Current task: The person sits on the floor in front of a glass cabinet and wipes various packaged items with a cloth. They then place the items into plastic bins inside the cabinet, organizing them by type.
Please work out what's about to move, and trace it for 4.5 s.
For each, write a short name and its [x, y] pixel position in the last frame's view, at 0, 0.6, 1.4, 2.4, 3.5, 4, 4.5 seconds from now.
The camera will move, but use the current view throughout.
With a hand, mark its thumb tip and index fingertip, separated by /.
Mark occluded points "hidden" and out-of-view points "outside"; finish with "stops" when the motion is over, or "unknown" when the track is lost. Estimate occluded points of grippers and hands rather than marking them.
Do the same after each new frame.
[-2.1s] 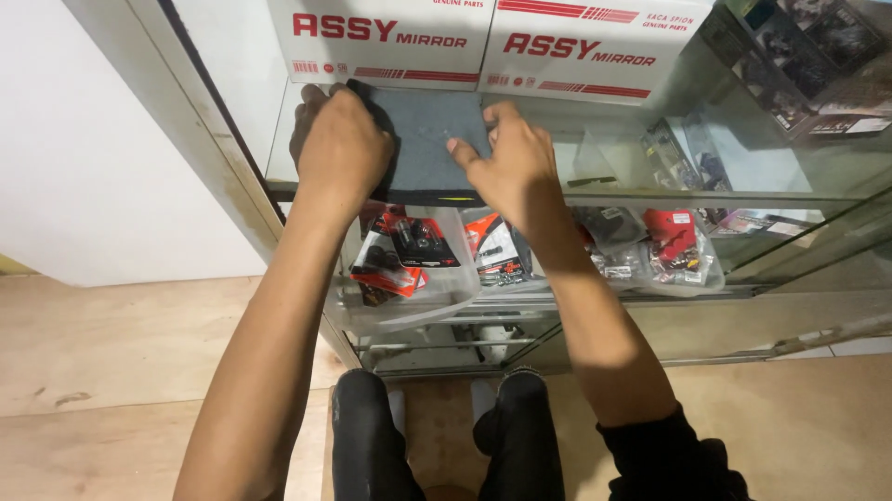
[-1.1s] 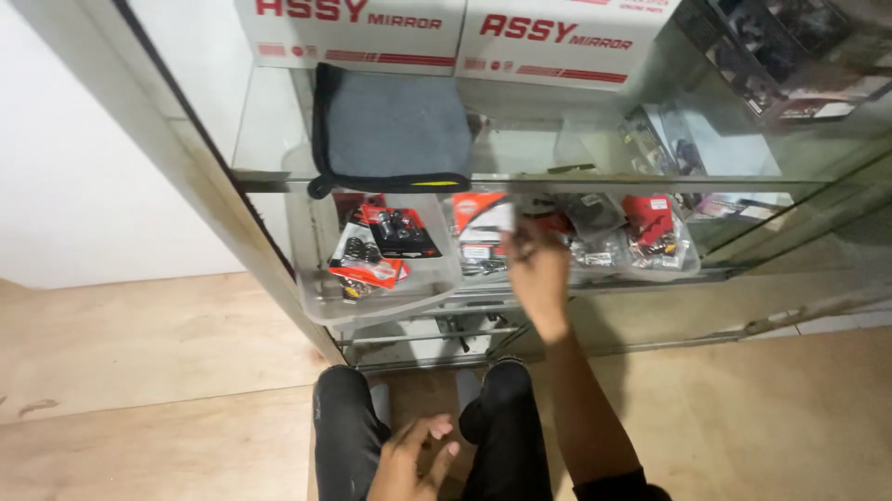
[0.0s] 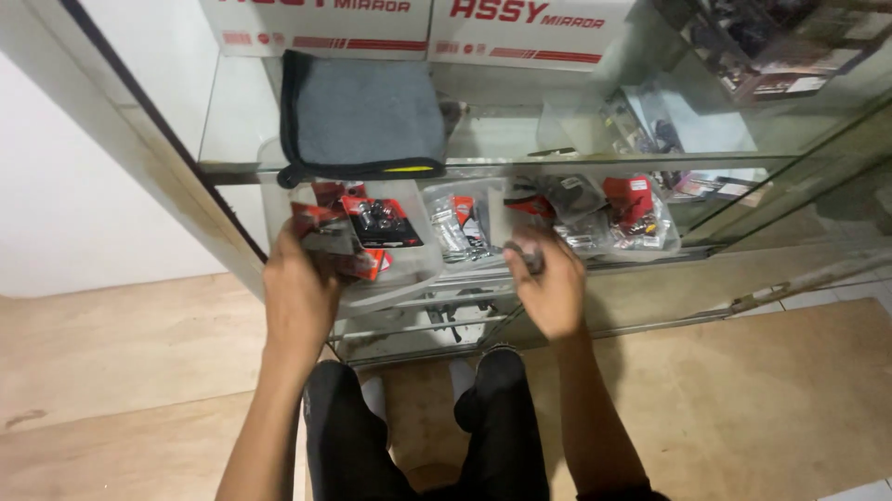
orange and white parts card: [513, 225] [527, 216] [453, 309] [414, 297] hidden hidden hidden
silver bag with wired ring: hidden hidden [501, 226] [501, 226] [497, 213] [488, 282] [480, 322]
left hand: [325, 259]/[300, 216] [351, 271]/[314, 238] [393, 286]/[371, 251] [369, 312]/[406, 290] [399, 276]/[399, 214] [465, 350]/[434, 283] [467, 369]/[449, 325]
right hand: [511, 255]/[518, 241] [505, 240]/[505, 223] [502, 305]/[490, 293] [471, 330]/[478, 299] [485, 238]/[498, 226] [517, 299]/[505, 278] [513, 340]/[495, 319]

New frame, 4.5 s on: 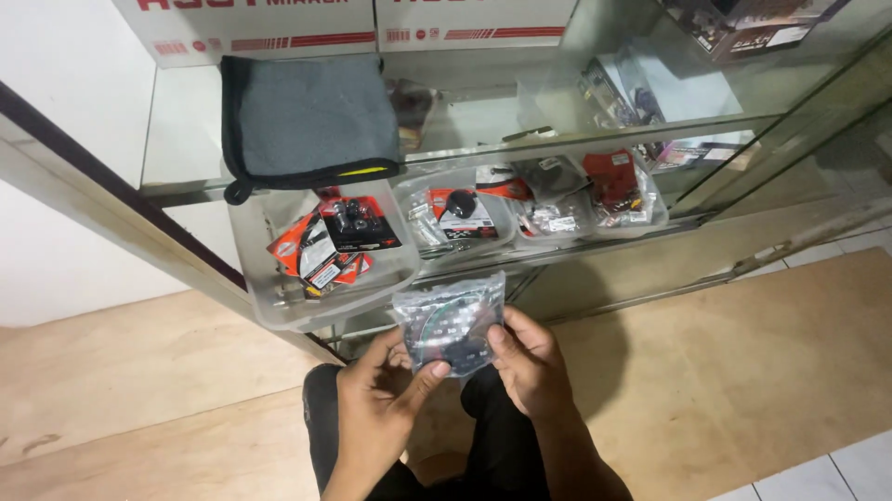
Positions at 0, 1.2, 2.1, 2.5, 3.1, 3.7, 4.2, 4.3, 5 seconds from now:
silver bag with wired ring: [450, 324] [434, 333] [357, 212] [338, 193] hidden hidden hidden hidden hidden
orange card with round black cap: [461, 212] [461, 212] [461, 212] [461, 212] [440, 210] [435, 310] [419, 370] stops
left hand: [446, 371]/[424, 328] [396, 382]/[417, 329] [388, 386]/[390, 358] [387, 394]/[390, 370] [399, 393]/[407, 377] [381, 390]/[403, 366] [406, 389]/[409, 359] [405, 389]/[410, 357] [424, 393]/[418, 367]
right hand: [493, 336]/[473, 316] [445, 363]/[440, 359] [398, 217]/[404, 195] [345, 231]/[381, 176] [453, 231]/[458, 204] [485, 280]/[486, 271] [487, 335]/[467, 324] [496, 339]/[485, 354] [467, 351]/[453, 326]

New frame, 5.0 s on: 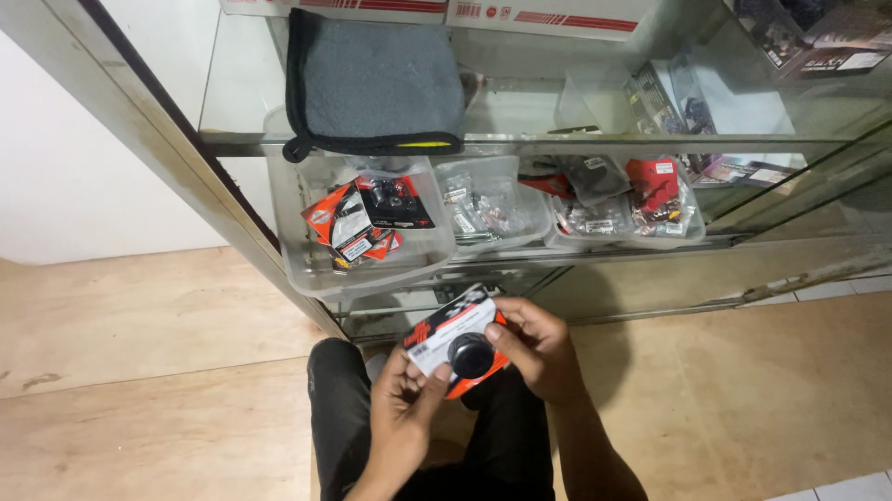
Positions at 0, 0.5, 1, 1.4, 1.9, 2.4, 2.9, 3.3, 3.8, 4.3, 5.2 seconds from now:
orange card with round black cap: [457, 344] [450, 350] [447, 347] [443, 348] [429, 210] [367, 161] hidden hidden hidden hidden hidden
silver bag with wired ring: [594, 177] [594, 177] [594, 177] [594, 177] [594, 177] [594, 177] [594, 177] [594, 177] [594, 177] [591, 174] [553, 249]
left hand: [447, 374]/[443, 348] [439, 376]/[439, 355] [428, 367]/[434, 353] [423, 370]/[431, 357] [426, 372]/[434, 358] [406, 373]/[413, 360] [423, 377]/[430, 367] [417, 384]/[422, 371] [424, 385]/[430, 371] [425, 387]/[432, 374] [429, 381]/[432, 360]
right hand: [493, 337]/[482, 311] [483, 336]/[469, 318] [483, 353]/[470, 338] [480, 354]/[469, 337] [460, 215]/[455, 198] [414, 180]/[412, 164] [514, 223]/[515, 201] [481, 214]/[486, 201] [491, 210]/[498, 187] [527, 191]/[525, 172] [593, 255]/[582, 276]

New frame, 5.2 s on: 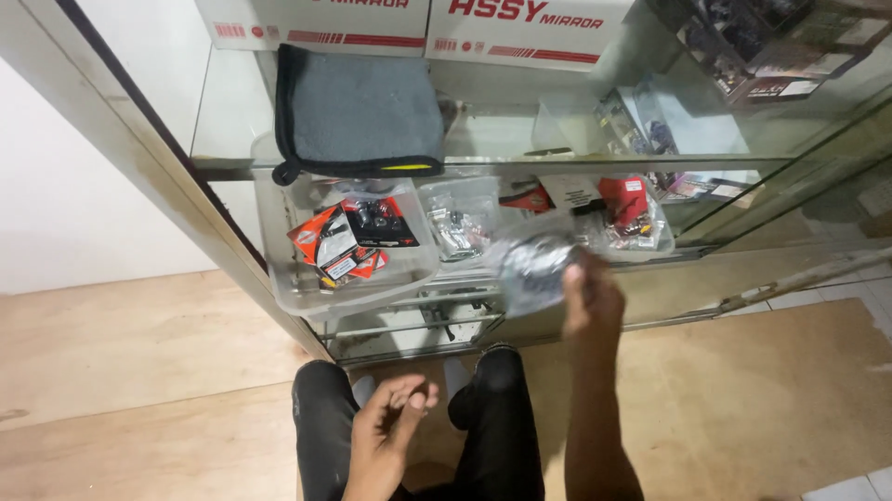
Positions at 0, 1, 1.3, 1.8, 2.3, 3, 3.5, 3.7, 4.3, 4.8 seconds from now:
silver bag with wired ring: [537, 269] [442, 333] [445, 349] [428, 363] [436, 357] [435, 355] [429, 350] [413, 299] [378, 225] [378, 225]
left hand: [421, 402]/[423, 381] [423, 370]/[418, 347] [435, 399]/[423, 331] [418, 386]/[436, 361] [425, 375]/[432, 364] [424, 375]/[431, 355] [411, 376]/[409, 338] [385, 375]/[394, 338] [374, 388]/[386, 367] [381, 391]/[393, 376]
right hand: [574, 273]/[565, 294] [464, 369]/[465, 327] [450, 380]/[457, 353] [471, 378]/[468, 336] [473, 369]/[464, 357] [472, 372]/[462, 351] [464, 360]/[453, 343] [446, 312]/[440, 280] [472, 222]/[477, 194] [505, 218]/[516, 170]

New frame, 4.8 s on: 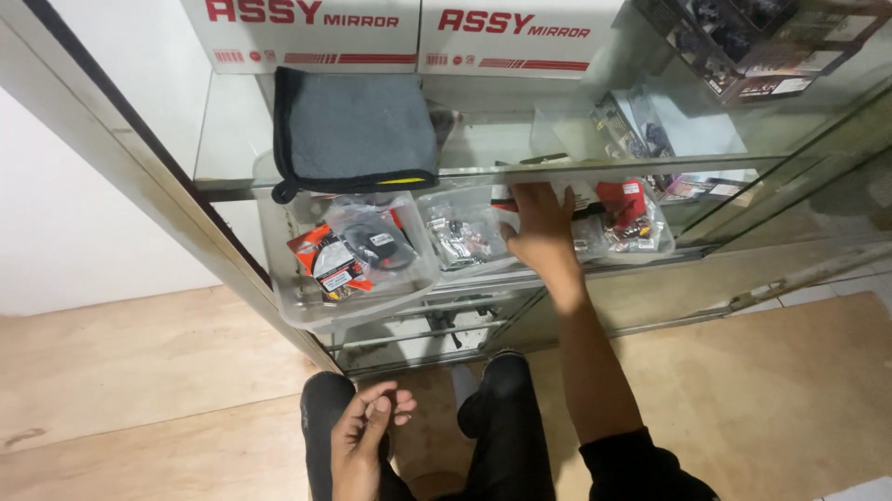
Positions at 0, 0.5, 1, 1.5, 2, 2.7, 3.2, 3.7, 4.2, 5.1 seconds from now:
orange card with slim black part: [516, 203] [491, 284] [434, 381] [449, 390] [449, 390] [444, 375] [423, 366] [450, 376] [444, 397] [314, 220]
left hand: [383, 403]/[395, 387] [394, 396]/[415, 366] [438, 417]/[437, 388] [442, 425]/[448, 387] [445, 426]/[450, 385] [431, 409]/[423, 371] [434, 407]/[415, 373] [430, 402]/[427, 379] [420, 399]/[428, 396] [396, 407]/[407, 386]
right hand: [502, 226]/[511, 178] [508, 296]/[503, 264] [475, 406]/[471, 363] [488, 407]/[482, 387] [487, 406]/[480, 389] [480, 392]/[476, 374] [425, 457]/[444, 363] [485, 397]/[463, 370] [495, 401]/[430, 392] [323, 229]/[322, 211]

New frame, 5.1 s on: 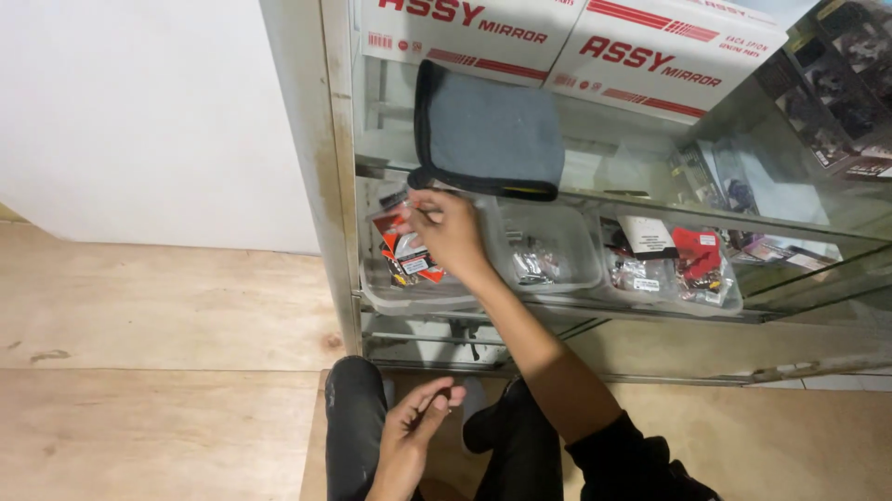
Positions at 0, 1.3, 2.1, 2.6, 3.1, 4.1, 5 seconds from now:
yellow brake pad pack: [648, 237] [676, 244] [515, 379] [520, 390] [515, 390] [513, 388] [502, 404]
left hand: [442, 402]/[453, 384] [462, 419]/[471, 409] [497, 417]/[491, 369] [497, 423]/[496, 382] [481, 436]/[483, 376] [486, 425]/[487, 376] [523, 456]/[494, 368]
right hand: [408, 216]/[408, 199] [668, 263]/[669, 232] [552, 416]/[532, 392] [541, 435]/[536, 411] [541, 428]/[533, 408] [553, 418]/[535, 413] [527, 470]/[505, 418]

